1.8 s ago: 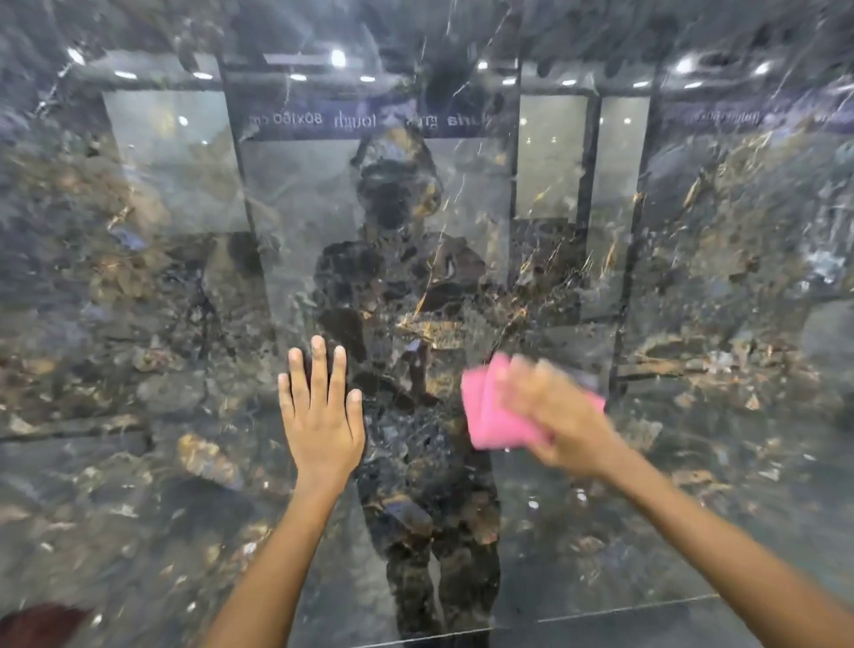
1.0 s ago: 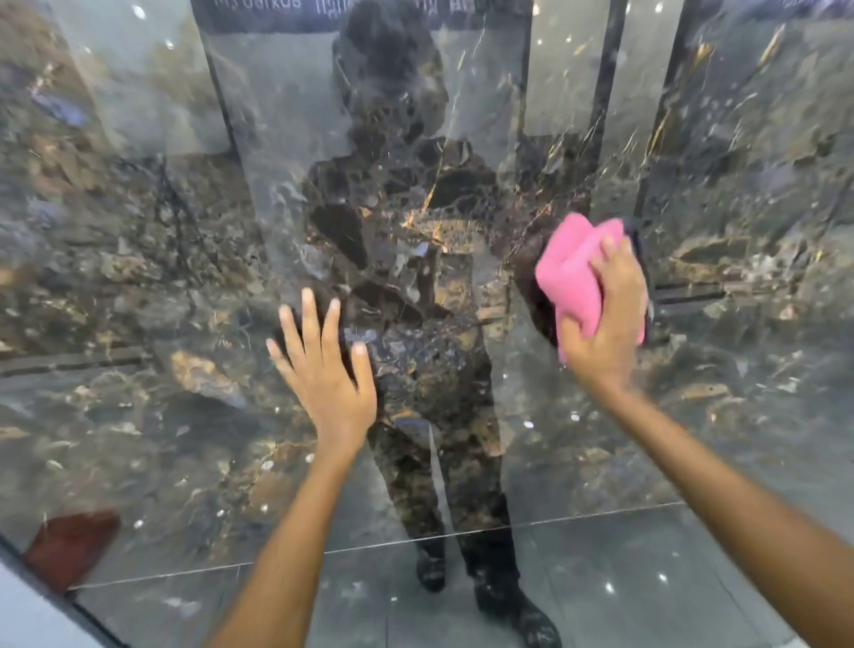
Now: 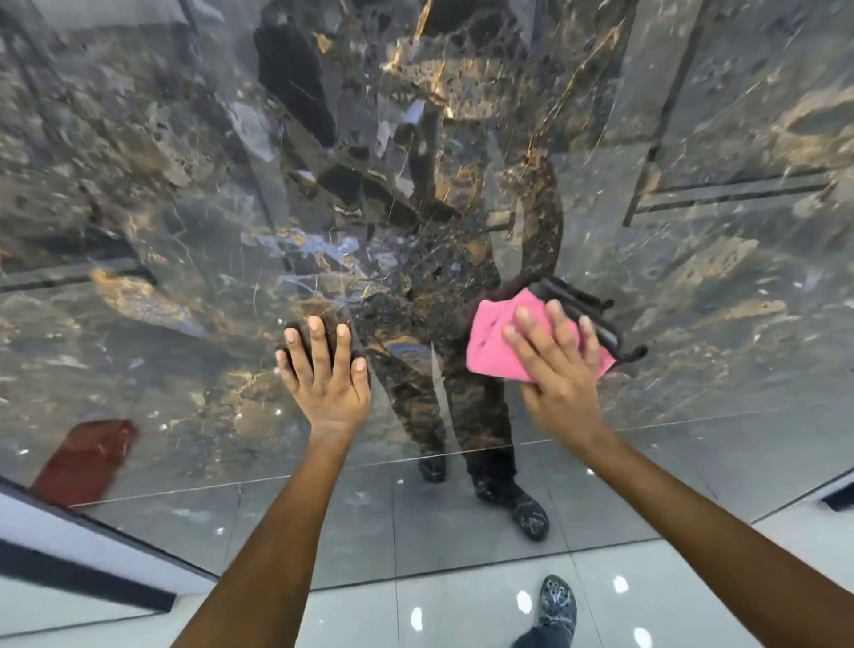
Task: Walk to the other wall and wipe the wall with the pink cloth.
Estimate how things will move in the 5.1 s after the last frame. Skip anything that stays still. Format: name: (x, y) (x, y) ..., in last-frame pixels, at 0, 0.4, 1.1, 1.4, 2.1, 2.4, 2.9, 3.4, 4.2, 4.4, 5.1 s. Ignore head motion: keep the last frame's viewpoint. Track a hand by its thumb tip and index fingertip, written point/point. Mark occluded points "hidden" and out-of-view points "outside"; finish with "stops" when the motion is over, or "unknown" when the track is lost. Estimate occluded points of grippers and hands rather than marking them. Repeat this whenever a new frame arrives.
pink cloth: (523, 338) (536, 413) (629, 295) (631, 402) (705, 383) (557, 345) (576, 187) (597, 15) hidden outside outside
left hand: (354, 353)/(332, 317) (355, 356)/(333, 320) (374, 355)/(355, 324) (453, 333)/(444, 293) (458, 341)/(450, 303) (458, 335)/(453, 291) (441, 33)/outside outside outside outside outside
right hand: (532, 356)/(503, 319) (569, 399)/(508, 399) (619, 356)/(629, 297) (614, 396)/(656, 372) (710, 376)/(762, 365) (532, 370)/(569, 318) (561, 225)/(587, 131) (594, 81)/outside unknown

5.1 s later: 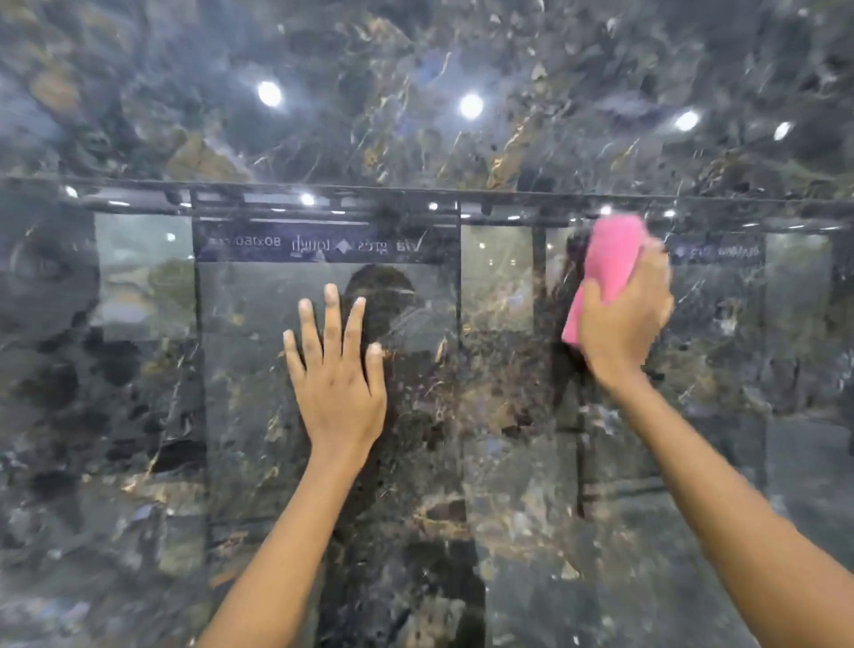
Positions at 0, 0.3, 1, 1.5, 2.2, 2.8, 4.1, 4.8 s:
pink cloth: (607, 274) (464, 366) (524, 464) (531, 571) (530, 480) (556, 569) outside outside
left hand: (369, 341)/(351, 297) (361, 352)/(347, 307) (385, 494)/(358, 454) (389, 500)/(363, 460) (384, 506)/(363, 464) outside/(388, 617) outside/(388, 637) outside/(435, 610)
right hand: (589, 276)/(639, 242) (474, 394)/(428, 342) (543, 453)/(507, 413) (543, 578)/(506, 543) (529, 493)/(529, 439) (567, 576)/(546, 531) outside outside

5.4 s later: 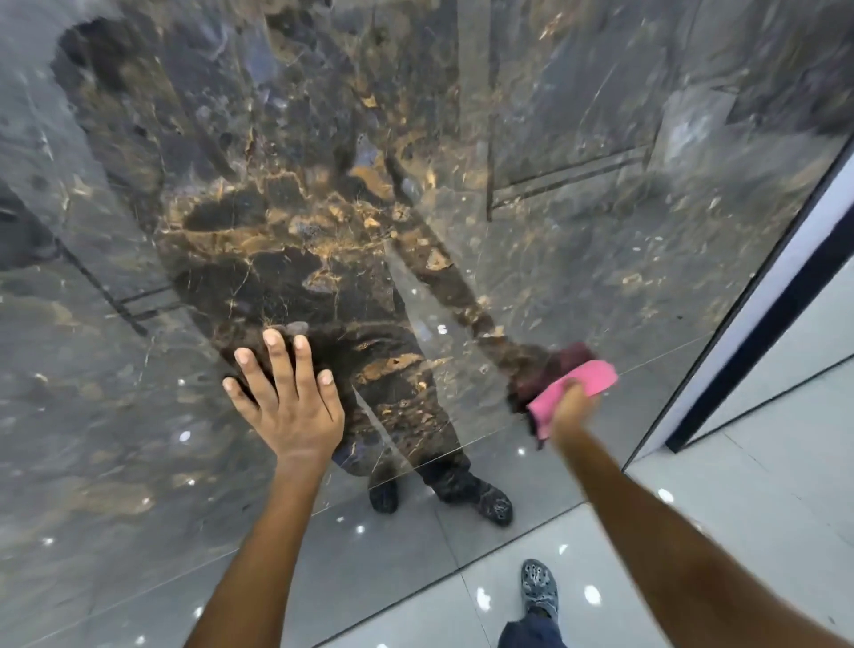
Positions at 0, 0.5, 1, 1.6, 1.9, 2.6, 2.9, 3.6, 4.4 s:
pink cloth: (570, 393) (570, 283) (532, 319) (572, 205) (442, 275) outside (359, 35) outside outside
left hand: (319, 372)/(287, 335) (319, 371)/(286, 335) (291, 323)/(260, 282) (269, 275)/(199, 219) (251, 182)/(191, 102) outside unknown
right hand: (577, 372)/(582, 372) (564, 278)/(622, 266) (539, 321)/(595, 290) (571, 221)/(628, 128) (435, 300)/(396, 230) outside (376, 61)/outside unknown

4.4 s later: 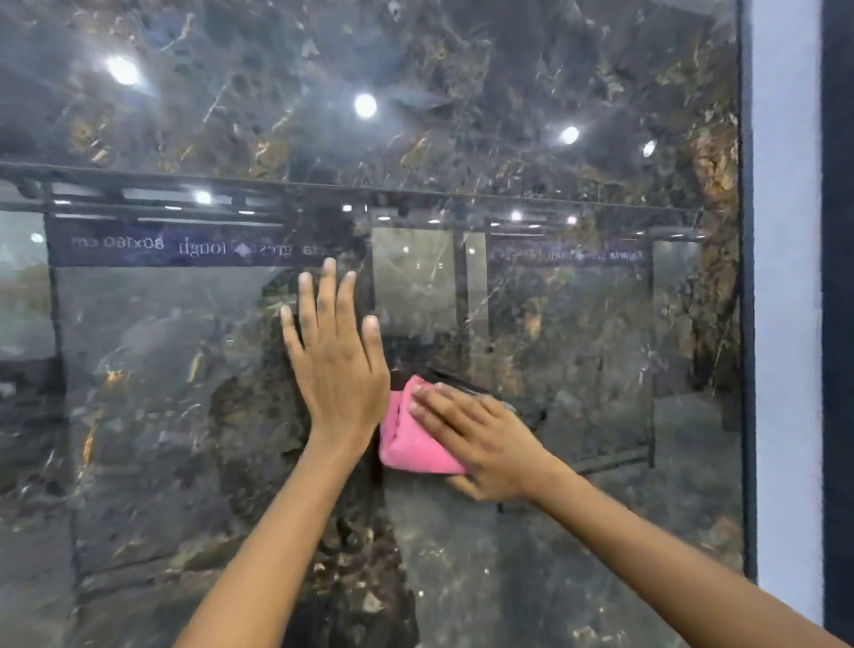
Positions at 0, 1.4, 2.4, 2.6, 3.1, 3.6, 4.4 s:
pink cloth: (424, 430) (525, 336) (505, 638) (479, 538) (556, 568) (637, 610) outside
left hand: (362, 317)/(338, 273) (393, 516)/(366, 473) (397, 586)/(382, 540) (399, 590)/(382, 542) outside/(394, 617) outside/(393, 624) outside/(400, 637)
right hand: (457, 439)/(439, 372) (523, 382)/(522, 332) (507, 619)/(477, 585) (478, 592)/(469, 540) (555, 593)/(546, 541) (626, 629)/(658, 587) outside

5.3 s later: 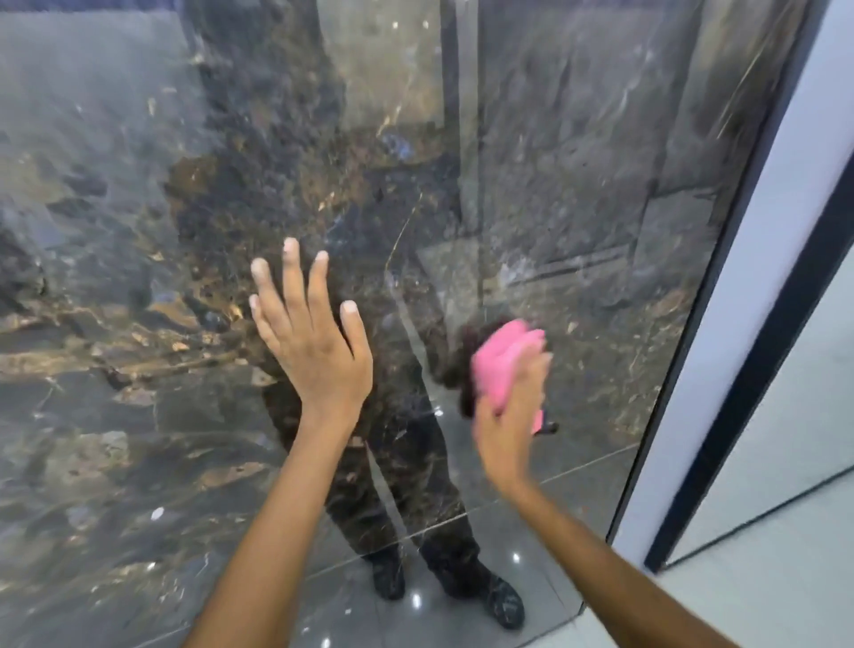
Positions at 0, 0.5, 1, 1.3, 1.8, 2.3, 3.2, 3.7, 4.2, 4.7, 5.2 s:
pink cloth: (507, 369) (538, 219) (540, 201) (484, 346) (435, 401) (440, 399) (406, 293) (581, 57) outside outside outside
left hand: (338, 300)/(312, 258) (342, 297)/(310, 251) (343, 298)/(312, 252) (320, 321)/(293, 275) (297, 353)/(257, 310) (268, 362)/(236, 314) (280, 351)/(232, 319) (388, 198)/(354, 148) (430, 36)/outside outside outside
right hand: (488, 385)/(536, 338) (503, 264)/(546, 202) (530, 209)/(566, 151) (487, 324)/(471, 280) (438, 393)/(393, 388) (442, 377)/(395, 358) (419, 314)/(388, 258) (544, 147)/(567, 46) outside outside outside

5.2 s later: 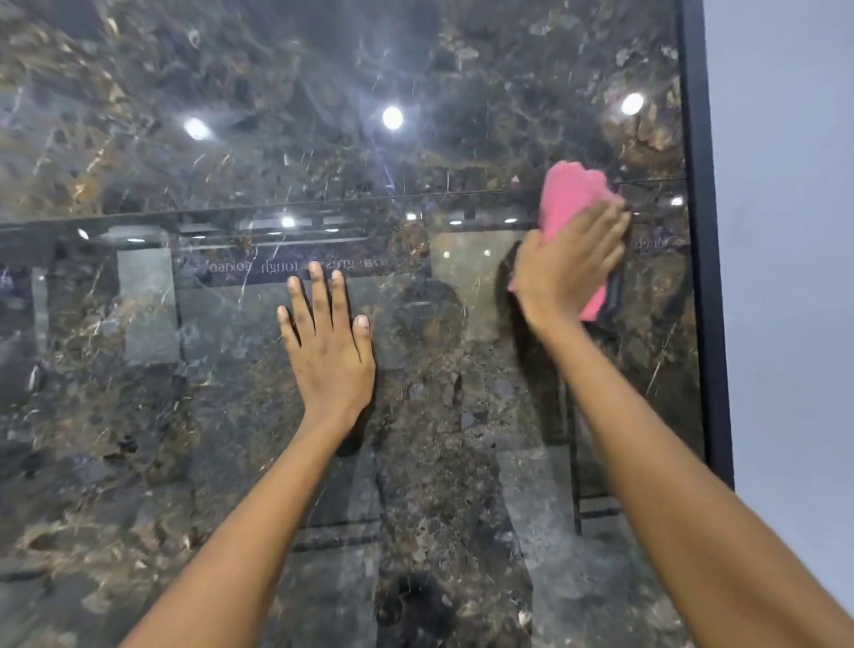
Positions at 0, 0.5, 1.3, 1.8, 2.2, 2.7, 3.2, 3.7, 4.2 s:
pink cloth: (571, 227) (586, 265) (572, 219) (621, 413) (545, 384) (558, 298) (529, 295) (598, 359) (604, 498)
left hand: (353, 316)/(324, 273) (380, 282)/(364, 256) (409, 280)/(384, 235) (409, 286)/(386, 241) (383, 394)/(359, 351) (384, 399)/(360, 356) (382, 402)/(362, 360) (451, 496)/(431, 449) (451, 498)/(431, 453)
right hand: (544, 239)/(606, 208) (547, 296)/(582, 239) (587, 231)/(599, 175) (623, 444)/(623, 375) (547, 401)/(533, 342) (561, 343)/(552, 286) (535, 323)/(530, 264) (614, 383)/(599, 330) (614, 511)/(592, 458)

